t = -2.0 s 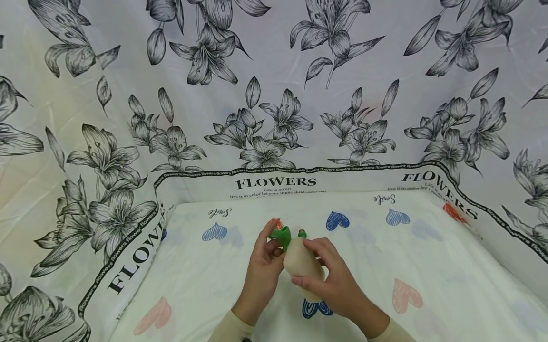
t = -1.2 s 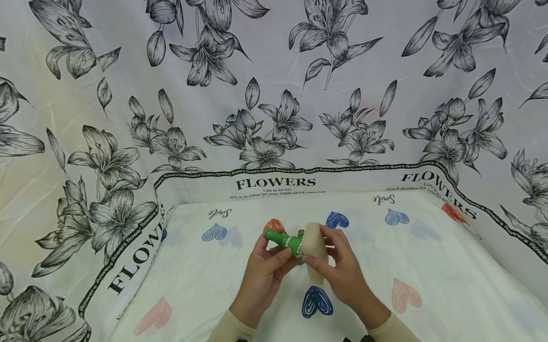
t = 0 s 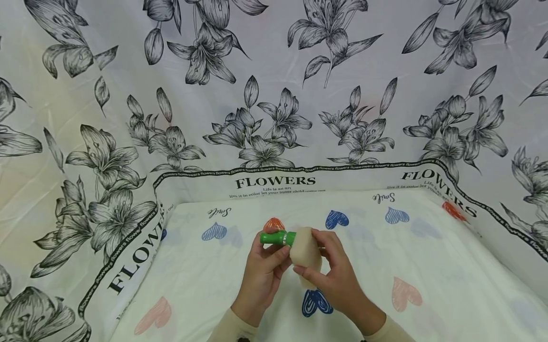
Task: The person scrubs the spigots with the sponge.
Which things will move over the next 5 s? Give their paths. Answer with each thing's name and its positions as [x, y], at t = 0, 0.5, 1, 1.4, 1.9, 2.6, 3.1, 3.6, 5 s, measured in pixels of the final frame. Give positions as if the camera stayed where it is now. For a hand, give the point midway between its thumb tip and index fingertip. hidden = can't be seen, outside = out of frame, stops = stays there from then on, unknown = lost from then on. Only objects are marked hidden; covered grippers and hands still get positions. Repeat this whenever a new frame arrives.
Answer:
beige sponge: [306, 254] [314, 248] [312, 250] [307, 255] [309, 253] [308, 255] [303, 255] [327, 248] [340, 248]
green plastic spigot: [282, 238] [286, 243] [286, 242] [282, 241] [284, 243] [284, 240] [267, 238] [202, 247] [180, 274]
left hand: [278, 240] [282, 243] [282, 242] [280, 242] [281, 243] [279, 240] [258, 230] [197, 253] [185, 260]
right hand: [295, 249] [306, 240] [304, 242] [299, 248] [301, 246] [298, 248] [293, 250] [319, 240] [332, 240]

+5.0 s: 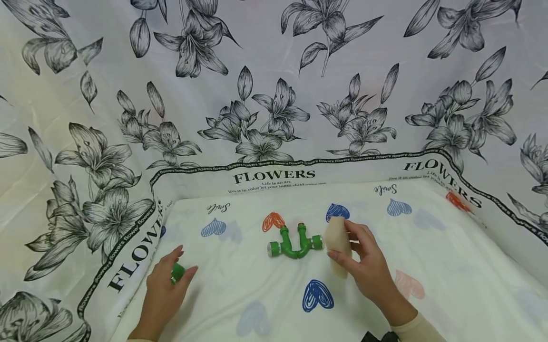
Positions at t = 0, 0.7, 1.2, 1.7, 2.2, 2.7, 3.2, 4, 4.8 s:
beige sponge: [338, 244] [351, 246] [347, 248] [342, 250] [327, 252] [308, 259] [317, 253] [311, 260] [308, 263]
green plastic spigot: [283, 246] [283, 246] [283, 246] [284, 246] [281, 238] [290, 239] [298, 257] [295, 255] [291, 253]
left hand: [183, 258] [243, 233] [270, 239] [273, 246] [268, 233] [284, 240] [290, 248] [287, 243] [285, 243]
right hand: [331, 236] [342, 238] [339, 240] [333, 243] [317, 244] [295, 252] [306, 244] [300, 252] [296, 256]

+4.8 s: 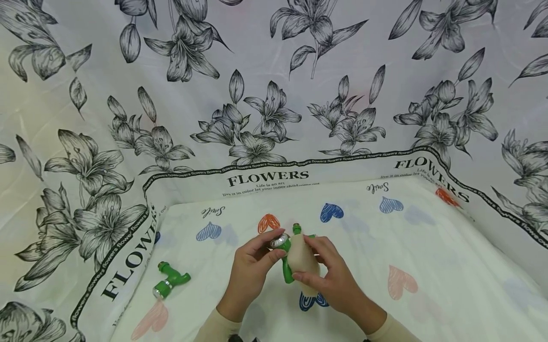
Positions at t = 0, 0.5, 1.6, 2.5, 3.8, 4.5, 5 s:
beige sponge: [303, 261] [305, 259] [299, 264] [302, 259] [296, 265] [306, 254] [317, 243]
green plastic spigot: [285, 252] [286, 256] [282, 245] [284, 250] [275, 244] [283, 254] [289, 254]
left hand: [279, 242] [278, 245] [274, 241] [276, 242] [271, 241] [269, 247] [271, 249]
right hand: [291, 256] [292, 253] [287, 259] [290, 253] [285, 261] [296, 248] [307, 237]

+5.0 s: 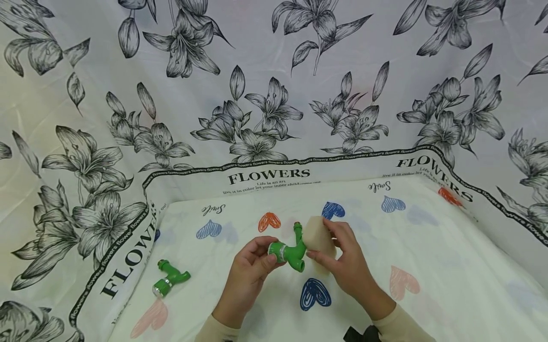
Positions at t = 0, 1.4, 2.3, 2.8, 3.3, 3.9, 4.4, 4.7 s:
beige sponge: [319, 243] [305, 255] [315, 244] [313, 247] [306, 250] [304, 252] [303, 250] [309, 246]
left hand: [272, 249] [269, 246] [272, 250] [272, 249] [268, 246] [282, 256] [294, 269] [294, 269]
right hand: [309, 237] [297, 248] [306, 239] [303, 241] [297, 245] [295, 246] [294, 243] [299, 239]

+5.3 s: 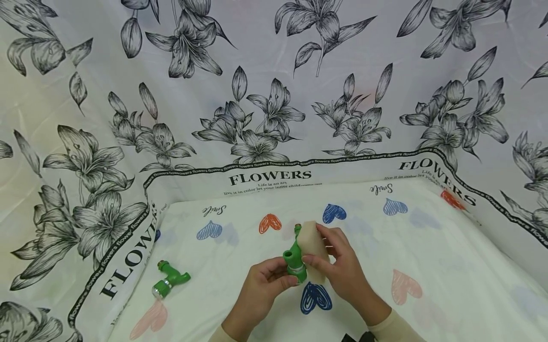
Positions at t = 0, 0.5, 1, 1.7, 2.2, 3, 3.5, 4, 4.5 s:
beige sponge: [313, 248] [304, 258] [299, 260] [305, 253] [314, 247] [294, 268] [296, 265] [304, 265] [302, 266]
green plastic spigot: [295, 260] [285, 251] [283, 241] [288, 257] [294, 259] [280, 241] [279, 244] stops
left hand: [295, 271] [289, 264] [285, 263] [289, 268] [292, 272] [279, 256] stops
right hand: [303, 240] [292, 252] [288, 256] [295, 247] [303, 239] [282, 265] [286, 259] stops

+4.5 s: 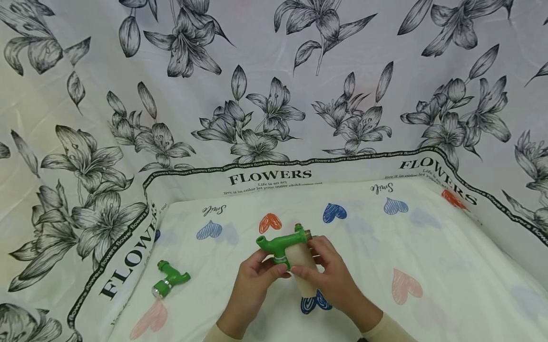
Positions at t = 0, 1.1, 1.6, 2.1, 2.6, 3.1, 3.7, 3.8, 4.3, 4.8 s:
beige sponge: [302, 266] [296, 268] [302, 266] [292, 271] [295, 266] [299, 257] [292, 268] [293, 269] [296, 265] [297, 263]
green plastic spigot: [281, 247] [278, 244] [281, 247] [277, 241] [275, 247] [278, 251] [270, 239] [270, 238] [273, 243] [274, 245]
left hand: [280, 256] [276, 256] [277, 256] [272, 253] [274, 255] [282, 258] [269, 250] [268, 249] [275, 255] [276, 256]
right hand: [288, 256] [283, 256] [287, 251] [279, 264] [281, 258] [288, 247] [282, 259] [281, 262] [284, 256] [286, 254]

